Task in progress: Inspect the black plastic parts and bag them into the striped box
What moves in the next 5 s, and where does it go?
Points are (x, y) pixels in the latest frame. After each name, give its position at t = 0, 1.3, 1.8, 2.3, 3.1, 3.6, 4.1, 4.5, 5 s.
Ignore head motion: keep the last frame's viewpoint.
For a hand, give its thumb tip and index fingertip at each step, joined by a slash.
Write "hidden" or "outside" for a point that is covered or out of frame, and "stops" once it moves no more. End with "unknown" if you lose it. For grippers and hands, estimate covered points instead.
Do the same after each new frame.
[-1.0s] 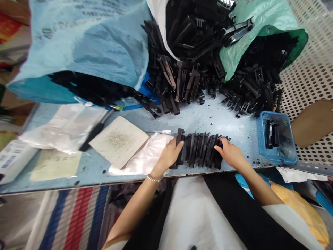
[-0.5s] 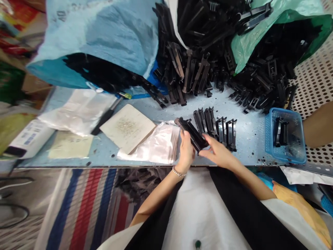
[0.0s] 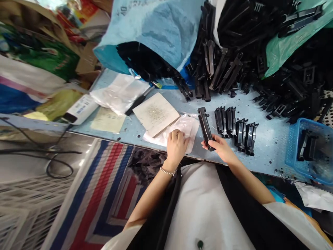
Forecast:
black plastic part: (206, 128) (212, 118) (211, 119) (229, 115) (229, 132) (170, 159) hidden hidden hidden
black plastic part: (221, 121) (221, 121) (221, 121) (221, 121) (221, 121) (221, 121) (219, 124) (209, 119) (200, 126)
clear plastic bag: (183, 132) (199, 132) (204, 129) (214, 126) (227, 118) (178, 162) hidden hidden hidden
left hand: (187, 138)/(184, 138) (202, 135)/(203, 129) (199, 128)/(194, 130) (201, 127)/(207, 126) (212, 134)/(217, 118) (164, 165)/(170, 153) (172, 168)/(170, 171) (179, 133)/(180, 135) (181, 136)/(179, 135)
right hand: (208, 142)/(206, 141) (217, 125)/(211, 125) (218, 129)/(213, 130) (235, 123)/(226, 121) (234, 137)/(222, 142) (212, 147)/(204, 139) (224, 112)/(217, 113) (217, 122)/(219, 120) (204, 136)/(203, 137)

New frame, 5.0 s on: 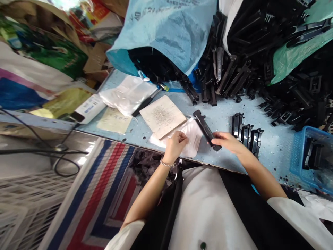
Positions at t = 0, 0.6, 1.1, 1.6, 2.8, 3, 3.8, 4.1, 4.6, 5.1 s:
black plastic part: (207, 130) (194, 148) (195, 139) hidden hidden hidden hidden hidden hidden hidden
black plastic part: (237, 126) (237, 126) (237, 126) (236, 128) (213, 129) (210, 151) (196, 142) hidden hidden hidden
black plastic part: (246, 136) (246, 136) (246, 136) (246, 136) (246, 136) (246, 136) (246, 136) (248, 141) (216, 137) (211, 127)
clear plastic bag: hidden hidden hidden (187, 137) (188, 137) (187, 137) (192, 136) (161, 181) hidden hidden
left hand: (187, 139)/(184, 138) (177, 137)/(181, 128) (201, 160)/(209, 150) unknown
right hand: (211, 141)/(209, 141) (202, 147)/(195, 155) (199, 160)/(197, 147) (239, 120)/(229, 118) (214, 139)/(211, 141) (211, 159)/(206, 165) (199, 160)/(196, 159) (247, 135)/(237, 130) (226, 137)/(225, 136) (213, 134)/(211, 136)

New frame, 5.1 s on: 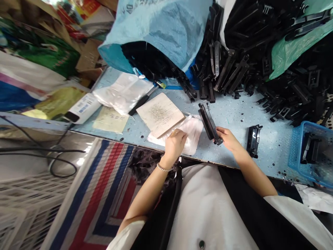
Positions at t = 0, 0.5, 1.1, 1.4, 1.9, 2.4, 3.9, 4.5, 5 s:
black plastic part: (210, 124) (200, 112) (204, 138) (193, 148) (203, 132) hidden hidden hidden hidden
black plastic part: (253, 140) (253, 140) (253, 140) (253, 140) (253, 140) (254, 141) (198, 114) (197, 149) (183, 150)
clear plastic bag: (190, 135) (188, 138) (184, 137) (187, 135) (202, 128) (150, 181) hidden hidden hidden
clear plastic bag: hidden hidden hidden hidden hidden (185, 134) (186, 138) (188, 133) (178, 141)
left hand: (186, 136)/(186, 137) (185, 135)/(181, 136) (169, 138)/(178, 137) (173, 138)/(181, 126) (206, 159)/(216, 149) (153, 166)/(157, 169) (186, 136)/(179, 135) (179, 139)/(186, 131) (184, 172)/(192, 158)
right hand: (212, 132)/(210, 134) (200, 127)/(200, 129) (205, 145)/(203, 148) (196, 155)/(195, 159) (201, 149)/(202, 151) (260, 135)/(248, 129) (196, 128)/(199, 128) (199, 155)/(199, 157) (197, 152)/(194, 148)

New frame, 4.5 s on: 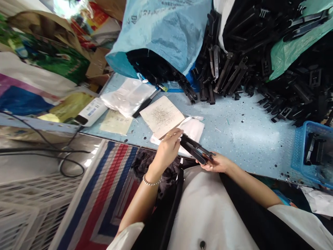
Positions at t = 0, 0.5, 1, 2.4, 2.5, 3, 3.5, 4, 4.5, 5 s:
black plastic part: (197, 149) (180, 147) hidden hidden hidden hidden hidden hidden hidden hidden
clear plastic bag: (189, 134) (179, 142) hidden hidden hidden hidden hidden hidden hidden hidden
black plastic part: hidden hidden (214, 96) (222, 142) (224, 145) (230, 146) stops
black plastic part: hidden hidden hidden (247, 113) (244, 115) (239, 127) (234, 133) (234, 134) (233, 134) (230, 131)
left hand: (179, 140)/(187, 132) (184, 172)/(192, 158) (175, 163)/(173, 165) (219, 137)/(218, 130) (221, 139)/(220, 131) (230, 132)/(224, 117) (228, 135)/(225, 120) unknown
right hand: (200, 155)/(199, 158) (198, 152)/(195, 149) (216, 102)/(214, 105) (235, 120)/(237, 118) (238, 118)/(241, 113) (235, 126)/(234, 125) (229, 130)/(233, 132) (228, 128)/(231, 132) (230, 122)/(229, 131) (231, 123)/(230, 127)

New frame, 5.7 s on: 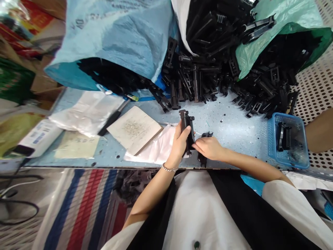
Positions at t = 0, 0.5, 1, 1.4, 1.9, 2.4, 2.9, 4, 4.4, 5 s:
black plastic part: (187, 131) (188, 131) (188, 133) (189, 132) (205, 146) (214, 140) stops
black plastic part: hidden hidden hidden hidden (199, 84) (189, 120) (200, 138) (198, 144) (204, 138) (204, 138)
black slotted plastic part: hidden hidden hidden hidden hidden (188, 92) (188, 92) (188, 92) (189, 99) (194, 137)
right hand: (192, 146)/(198, 149) (195, 146)/(199, 148) (196, 144)/(200, 153) (194, 145)/(199, 154) (197, 96)/(203, 90) (197, 138)/(196, 126) (205, 127)/(204, 125) (197, 105)/(197, 105) (193, 107)/(193, 108) (199, 126)/(200, 131)

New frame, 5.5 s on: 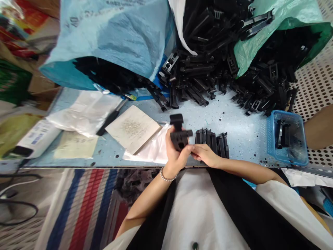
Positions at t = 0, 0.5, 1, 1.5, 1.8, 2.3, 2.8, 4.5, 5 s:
black slotted plastic part: (180, 134) (185, 152) (177, 134) (184, 135) (180, 134) (195, 144) hidden (204, 140) hidden
black slotted plastic part: hidden hidden hidden hidden hidden (200, 92) (197, 131) (193, 134) (195, 137)
right hand: (191, 146)/(194, 159) (189, 149)/(192, 158) (189, 159)/(193, 157) (192, 160)/(198, 163) (188, 162)/(194, 158) (199, 100)/(200, 95) (207, 122)/(208, 125) (199, 160)/(203, 162) (197, 162)/(203, 162)

